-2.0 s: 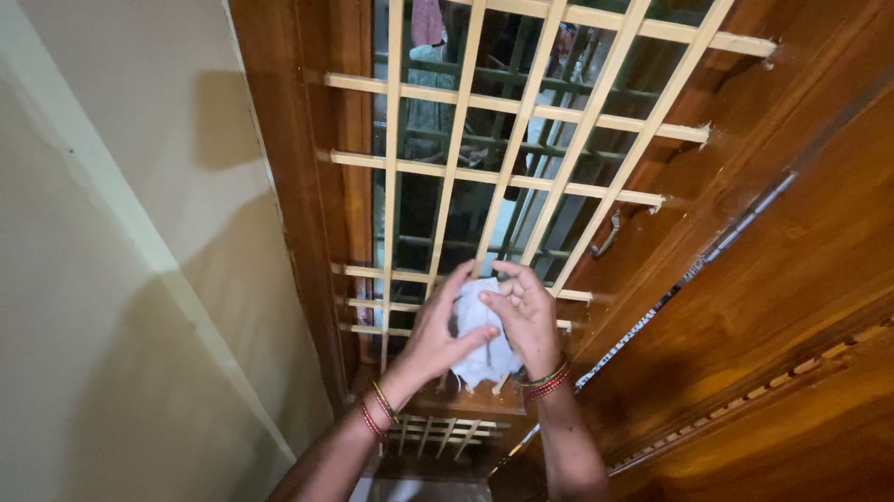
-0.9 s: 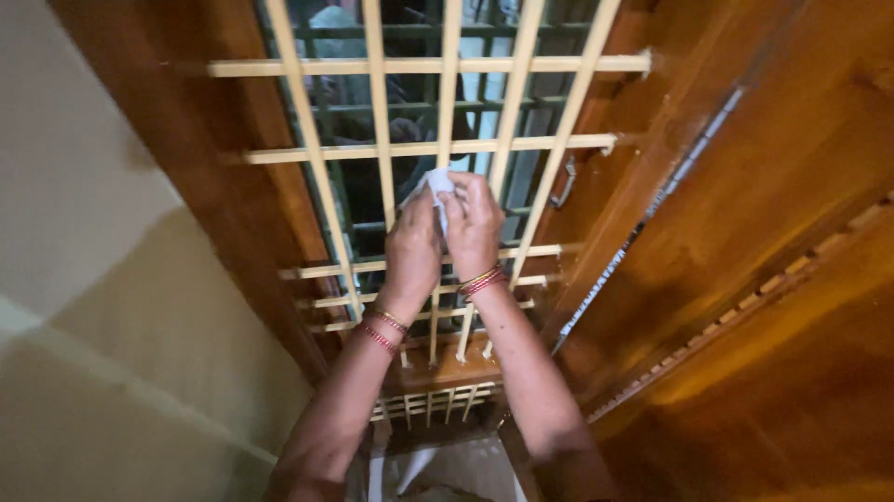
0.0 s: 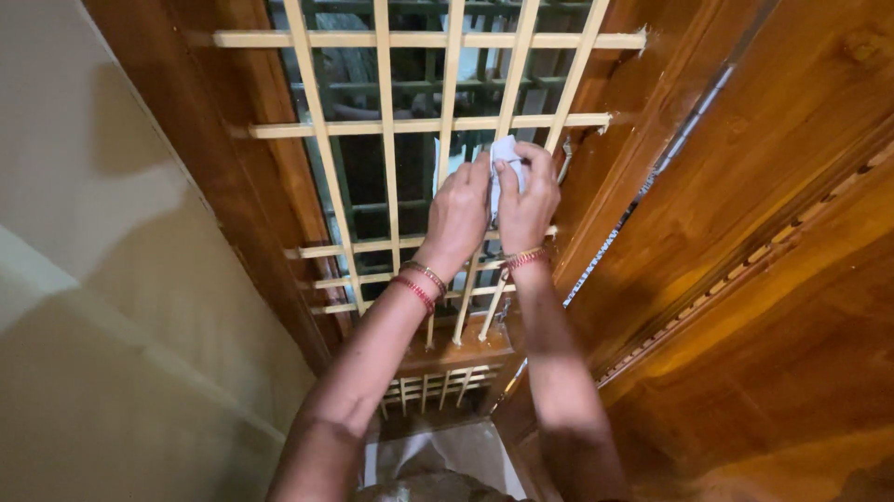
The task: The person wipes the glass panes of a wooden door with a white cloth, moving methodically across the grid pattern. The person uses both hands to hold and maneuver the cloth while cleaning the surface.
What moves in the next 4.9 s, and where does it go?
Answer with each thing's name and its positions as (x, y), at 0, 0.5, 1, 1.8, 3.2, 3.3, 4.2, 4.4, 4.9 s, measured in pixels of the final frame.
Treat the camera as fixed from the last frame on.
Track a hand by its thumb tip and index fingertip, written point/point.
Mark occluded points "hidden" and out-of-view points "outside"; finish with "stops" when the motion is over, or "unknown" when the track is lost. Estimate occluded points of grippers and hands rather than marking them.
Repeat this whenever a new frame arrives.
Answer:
white cloth: (503, 165) (482, 228) (444, 181) (498, 226) (529, 166) (526, 173) (526, 203) (514, 230) (505, 231)
left hand: (486, 184)/(486, 158) (471, 235)/(471, 232) (431, 197)/(429, 192) (480, 234)/(477, 219) (495, 258)/(478, 205) (495, 256)/(479, 205) (520, 260)/(489, 206) (505, 214)/(503, 204) (496, 180)/(492, 186)
right hand: (505, 165)/(518, 155) (484, 225)/(492, 221) (448, 183)/(457, 173) (509, 227)/(517, 218) (548, 157)/(561, 141) (542, 163)/(555, 146) (539, 188)/(547, 174) (515, 215)/(523, 196) (528, 217)/(516, 205)

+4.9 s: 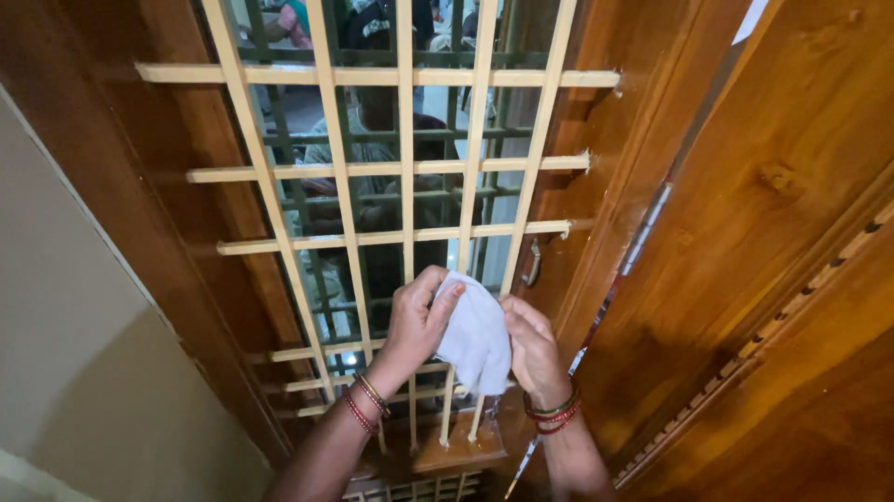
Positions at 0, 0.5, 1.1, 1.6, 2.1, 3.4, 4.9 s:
white cloth: (475, 332) (515, 263) (439, 258) (451, 279) (456, 281) (469, 266) (458, 327)
left hand: (462, 284)/(459, 288) (421, 268)/(409, 243) (416, 259)/(392, 212) (424, 263)/(400, 220) (441, 309)/(415, 264) (458, 290)/(463, 256) (457, 342)/(453, 327)
right hand: (501, 316)/(488, 303) (504, 264)/(524, 236) (449, 242)/(471, 212) (468, 272)/(462, 253) (466, 274)/(465, 253) (485, 277)/(482, 267) (472, 332)/(469, 328)

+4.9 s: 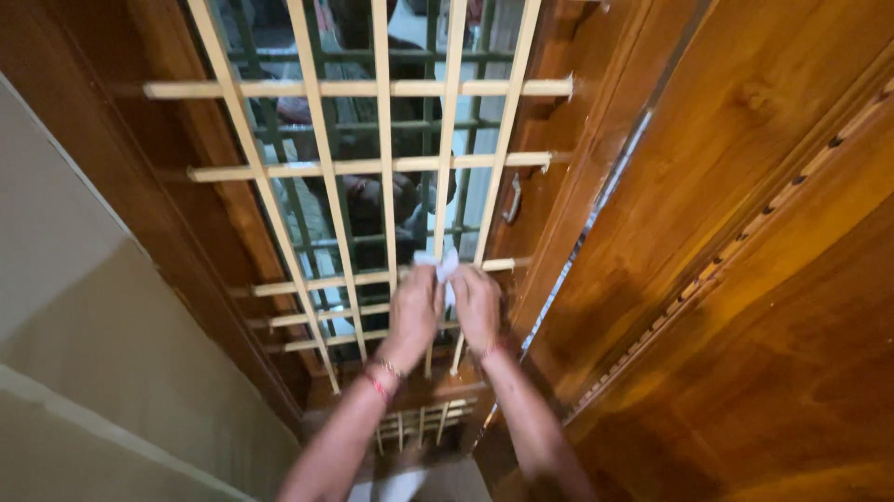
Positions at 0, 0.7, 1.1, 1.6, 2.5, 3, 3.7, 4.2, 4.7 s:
white cloth: (441, 268) (489, 217) (482, 256) (495, 197) (477, 257) (457, 258) (432, 236) (432, 195) (415, 216)
left hand: (441, 282)/(437, 268) (480, 228)/(481, 207) (472, 263)/(474, 251) (483, 218)/(483, 195) (465, 268)/(471, 250) (438, 277)/(435, 255) (398, 226)/(412, 196) (414, 211)/(410, 197) (403, 233)/(374, 205)
right hand: (455, 273)/(452, 269) (492, 224)/(490, 220) (483, 259)/(483, 255) (500, 208)/(504, 201) (477, 259)/(480, 255) (467, 271)/(472, 266) (453, 233)/(456, 214) (433, 197)/(440, 197) (419, 214)/(432, 216)

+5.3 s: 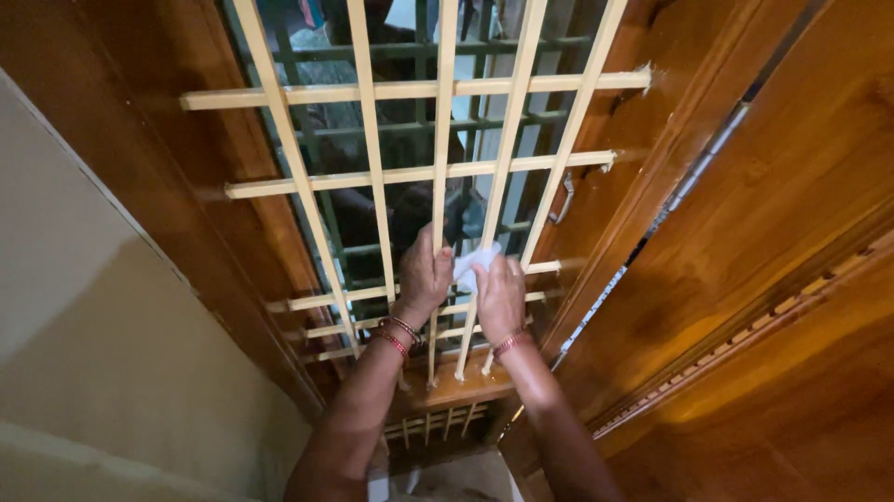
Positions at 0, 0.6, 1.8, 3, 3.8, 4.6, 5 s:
white cloth: (475, 265) (487, 287) (512, 270) (485, 260) (488, 214) (481, 266) (480, 280)
left hand: (448, 245)/(443, 219) (455, 247)/(453, 231) (492, 272)/(500, 256) (476, 274)/(477, 259) (486, 234)/(475, 206) (479, 279)/(472, 266) (476, 297)/(469, 270)
right hand: (476, 267)/(487, 265) (495, 292)/(492, 277) (514, 278)/(520, 238) (498, 268)/(499, 265) (497, 221)/(500, 207) (487, 270)/(493, 260) (489, 284)/(495, 278)

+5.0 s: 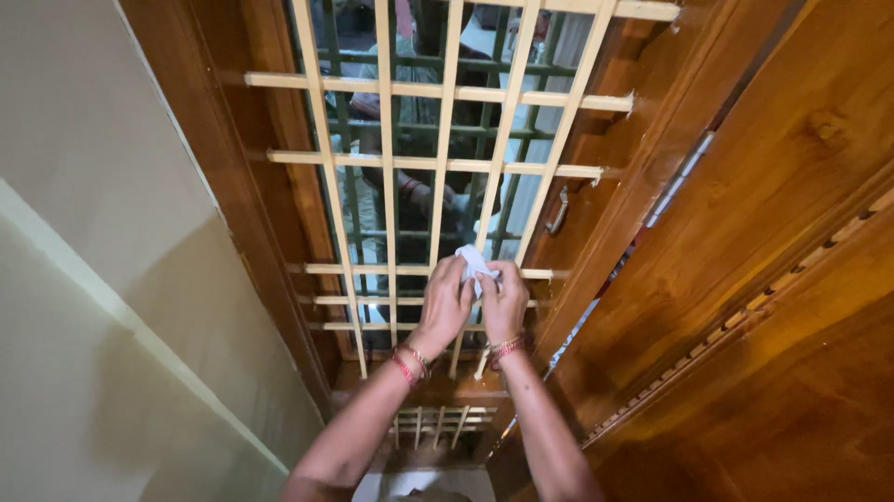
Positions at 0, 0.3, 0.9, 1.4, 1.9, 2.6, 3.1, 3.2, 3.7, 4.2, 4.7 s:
white cloth: (475, 265) (495, 189) (476, 240) (458, 283) (436, 202) (430, 255) (418, 279) (409, 261) (386, 212) (388, 244) (393, 266)
left hand: (468, 279)/(465, 254) (484, 217)/(478, 184) (470, 259)/(471, 235) (444, 286)/(444, 276) (434, 215)/(432, 199) (428, 264)/(426, 251) (401, 277)/(402, 273) (385, 263)/(384, 253) (381, 231)/(380, 215) (384, 259)/(386, 246) (387, 280)/(387, 267)
right hand: (483, 271)/(489, 266) (511, 199)/(516, 190) (496, 245)/(492, 239) (477, 286)/(477, 280) (452, 207)/(451, 197) (446, 260)/(444, 255) (437, 280)/(438, 276) (431, 255)/(435, 249) (406, 225)/(401, 217) (408, 255)/(401, 250) (409, 276)/(403, 273)

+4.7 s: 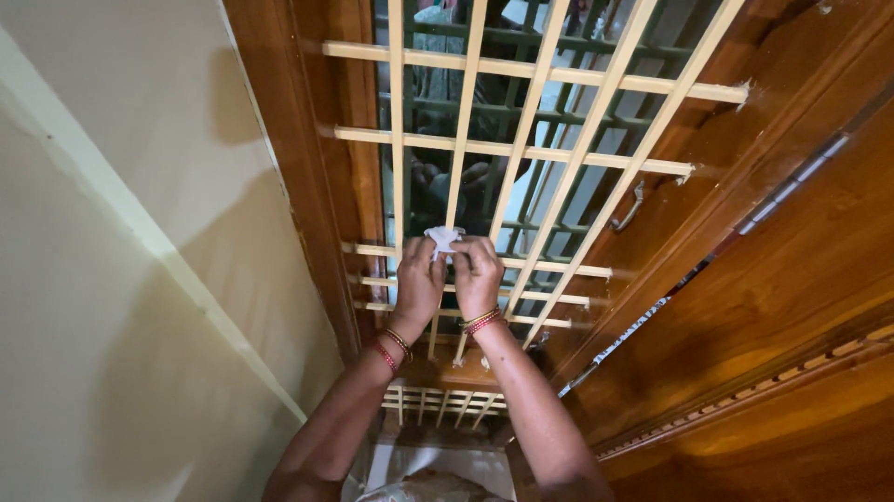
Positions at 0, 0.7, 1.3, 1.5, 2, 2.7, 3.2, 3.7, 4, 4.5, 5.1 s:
white cloth: (444, 240) (394, 167) (393, 198) (394, 213) (396, 229) (377, 277) (416, 255) (388, 256) (372, 237) (382, 248) (428, 258)
left hand: (438, 254)/(438, 240) (392, 181)/(381, 163) (394, 208)/(388, 197) (395, 222)/(388, 212) (397, 238)/(391, 228) (387, 295)/(366, 269) (404, 260)/(390, 243) (384, 268)/(383, 251) (385, 265)/(382, 241) (388, 269)/(387, 246) (430, 282)/(429, 252)
right hand: (460, 252)/(455, 248) (415, 180)/(414, 164) (414, 205)/(411, 196) (414, 220)/(412, 209) (418, 235)/(414, 226) (402, 304)/(398, 295) (434, 261)/(455, 242) (435, 263)/(448, 257) (432, 262)/(446, 254) (433, 263)/(448, 252) (453, 269)/(451, 253)

